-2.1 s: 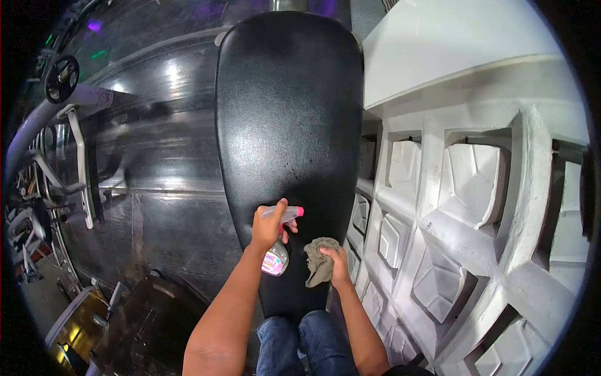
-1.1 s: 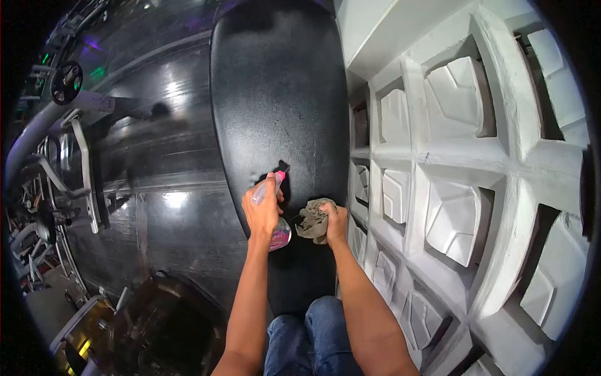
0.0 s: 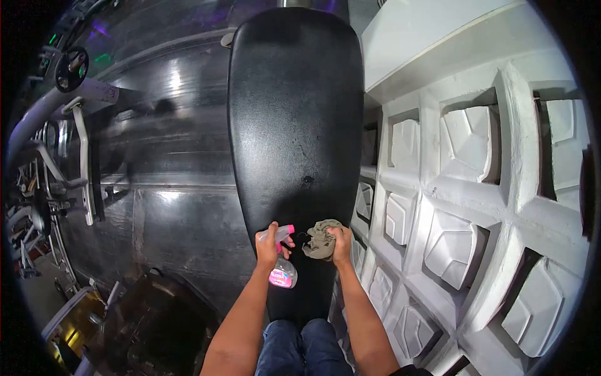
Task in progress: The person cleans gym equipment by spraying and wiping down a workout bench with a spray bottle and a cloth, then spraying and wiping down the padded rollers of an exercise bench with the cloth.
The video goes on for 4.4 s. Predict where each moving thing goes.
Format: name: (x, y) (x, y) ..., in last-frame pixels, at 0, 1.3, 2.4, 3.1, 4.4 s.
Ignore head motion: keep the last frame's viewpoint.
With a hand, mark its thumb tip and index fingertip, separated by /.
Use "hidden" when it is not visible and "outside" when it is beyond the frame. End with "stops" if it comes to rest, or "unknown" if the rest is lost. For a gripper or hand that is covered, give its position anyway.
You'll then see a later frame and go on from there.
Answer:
gray-green cloth: (320, 240) (293, 214) (276, 204) (260, 182) (248, 162)
right hand: (330, 227)/(323, 226) (303, 223)/(288, 206) (288, 212)/(269, 200) (266, 174)/(247, 160) (227, 182)/(228, 172)

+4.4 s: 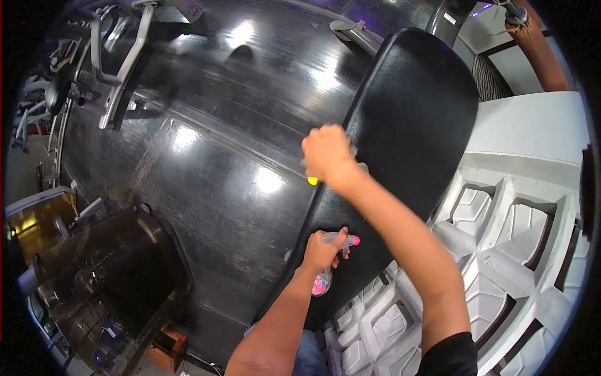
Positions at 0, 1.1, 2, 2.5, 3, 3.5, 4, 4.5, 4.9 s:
clear spray bottle with pink nozzle: (323, 270) (316, 271) (283, 255) (283, 250) (282, 251) (285, 249) stops
gray-green cloth: (347, 155) (363, 218) (365, 221) (311, 200) (313, 225) (329, 207) (353, 211) (361, 233) (351, 257)
left hand: (346, 226)/(347, 248) (318, 232)/(331, 243) (293, 235)/(287, 236) (296, 234)/(290, 233) stops
right hand: (315, 163)/(318, 154) (374, 204)/(368, 211) (375, 207)/(370, 212) (313, 205)/(306, 188) (305, 234)/(299, 225) (333, 224)/(324, 201) (352, 216)/(355, 194) (360, 233)/(366, 217) (352, 257)/(360, 243)

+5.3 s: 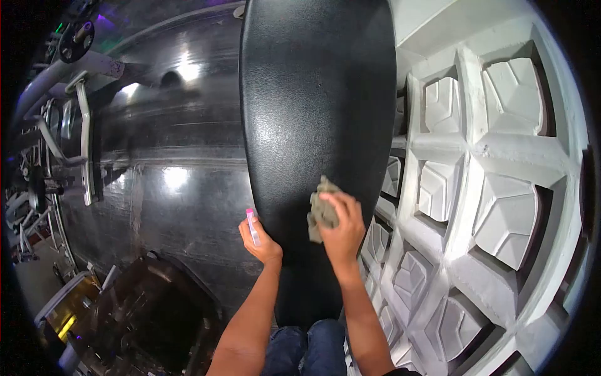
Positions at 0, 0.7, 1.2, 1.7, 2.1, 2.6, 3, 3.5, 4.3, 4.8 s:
clear spray bottle with pink nozzle: (254, 230) (253, 230) (254, 233) (286, 267) (279, 265) stops
gray-green cloth: (322, 209) (340, 232) (336, 244) (339, 240) (350, 223) (360, 233) (379, 179) (358, 248) (354, 240) (352, 252)
left hand: (254, 215)/(256, 218) (252, 215)/(257, 217) (257, 217)/(251, 217) (307, 229)/(308, 241) (308, 230)/(306, 246) (311, 234)/(307, 252) (311, 236)/(307, 253) (310, 236)/(305, 254) stops
right hand: (323, 214)/(324, 195) (336, 233)/(346, 219) (331, 241)/(344, 226) (335, 241)/(347, 226) (352, 225)/(362, 207) (363, 232)/(374, 216) (390, 162)/(389, 157) (367, 235)/(367, 232) (352, 235)/(370, 222) (353, 249)/(361, 235)

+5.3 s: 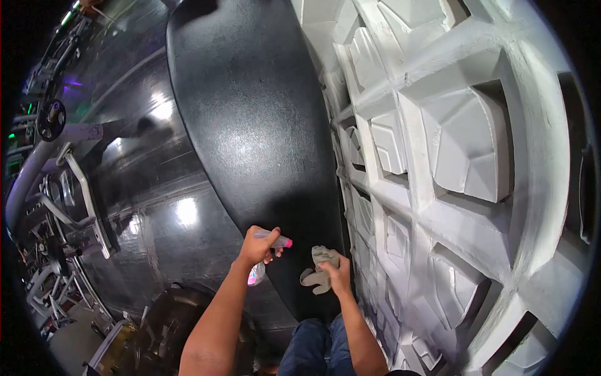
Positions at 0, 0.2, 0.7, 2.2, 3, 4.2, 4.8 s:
clear spray bottle with pink nozzle: (259, 261) (259, 261) (267, 272) (302, 289) stops
gray-green cloth: (320, 269) (329, 260) (327, 255) (333, 247) (297, 222) (272, 229) (260, 226)
left hand: (280, 226)/(281, 245) (280, 226)/(281, 243) (279, 238)/(283, 248) (269, 261)/(287, 264) stops
right hand: (317, 262)/(319, 251) (336, 248)/(331, 250) (335, 239)/(328, 241) (335, 235)/(345, 223) (299, 220)/(290, 208) (277, 229)/(262, 218) (268, 228)/(247, 220)

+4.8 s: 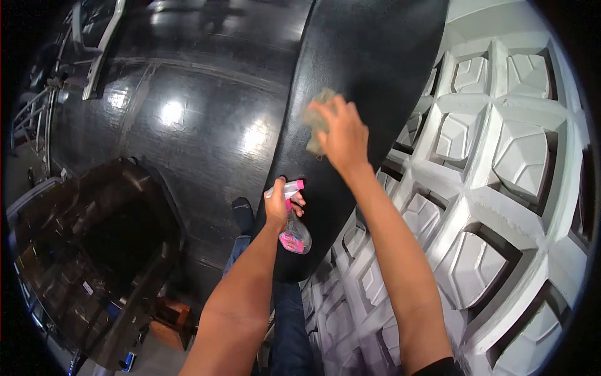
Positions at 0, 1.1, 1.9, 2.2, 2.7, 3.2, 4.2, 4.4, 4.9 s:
clear spray bottle with pink nozzle: (292, 225) (291, 224) (261, 242) (260, 242) (266, 247) (262, 230) stops
gray-green cloth: (318, 120) (288, 127) (279, 158) (288, 200) (290, 193) (324, 183) (332, 230) (347, 208) (323, 241)
left hand: (281, 174)/(298, 189) (286, 174)/(305, 187) (289, 213)/(286, 228) (289, 214)/(284, 228) (289, 214)/(288, 223) (311, 226)/(297, 232) (306, 229)/(296, 235) stops
right hand: (323, 128)/(313, 105) (283, 111)/(280, 97) (291, 170)/(272, 148) (301, 213)/(283, 194) (298, 206)/(289, 187) (321, 197)/(321, 176) (341, 228)/(352, 220) (367, 193)/(369, 190) (338, 236)/(344, 233)

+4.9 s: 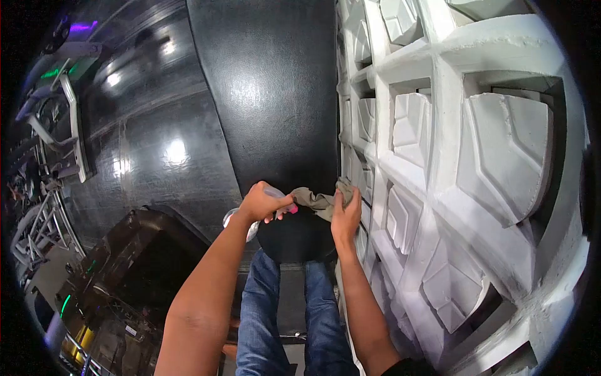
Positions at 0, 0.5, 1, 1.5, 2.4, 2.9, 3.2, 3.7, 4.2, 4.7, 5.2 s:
clear spray bottle with pink nozzle: (252, 215) (250, 216) (246, 227) (229, 232) (271, 252) (269, 252) (267, 252) (263, 251) (262, 255) (265, 261) (267, 262)
gray-green cloth: (325, 200) (305, 195) (312, 192) (285, 181) (265, 170) (248, 181) (244, 211) (267, 185) (239, 193) (276, 208) (290, 227)
left hand: (291, 196)/(288, 207) (293, 199)/(285, 209) (265, 199)/(268, 205) (237, 206)/(241, 211) (279, 218)/(281, 228) (278, 218)/(283, 231) (278, 219)/(283, 229) (279, 222)/(283, 232) (286, 231)/(286, 238) (298, 244)/(296, 248) (298, 247)/(296, 249)
right hand: (338, 188)/(347, 182) (302, 207)/(298, 184) (316, 182)/(319, 165) (282, 185)/(280, 168) (274, 174)/(257, 164) (252, 177)/(237, 166) (248, 216)/(242, 205) (236, 193)/(237, 187) (241, 193)/(233, 184) (284, 219)/(270, 205) (293, 236)/(284, 223)

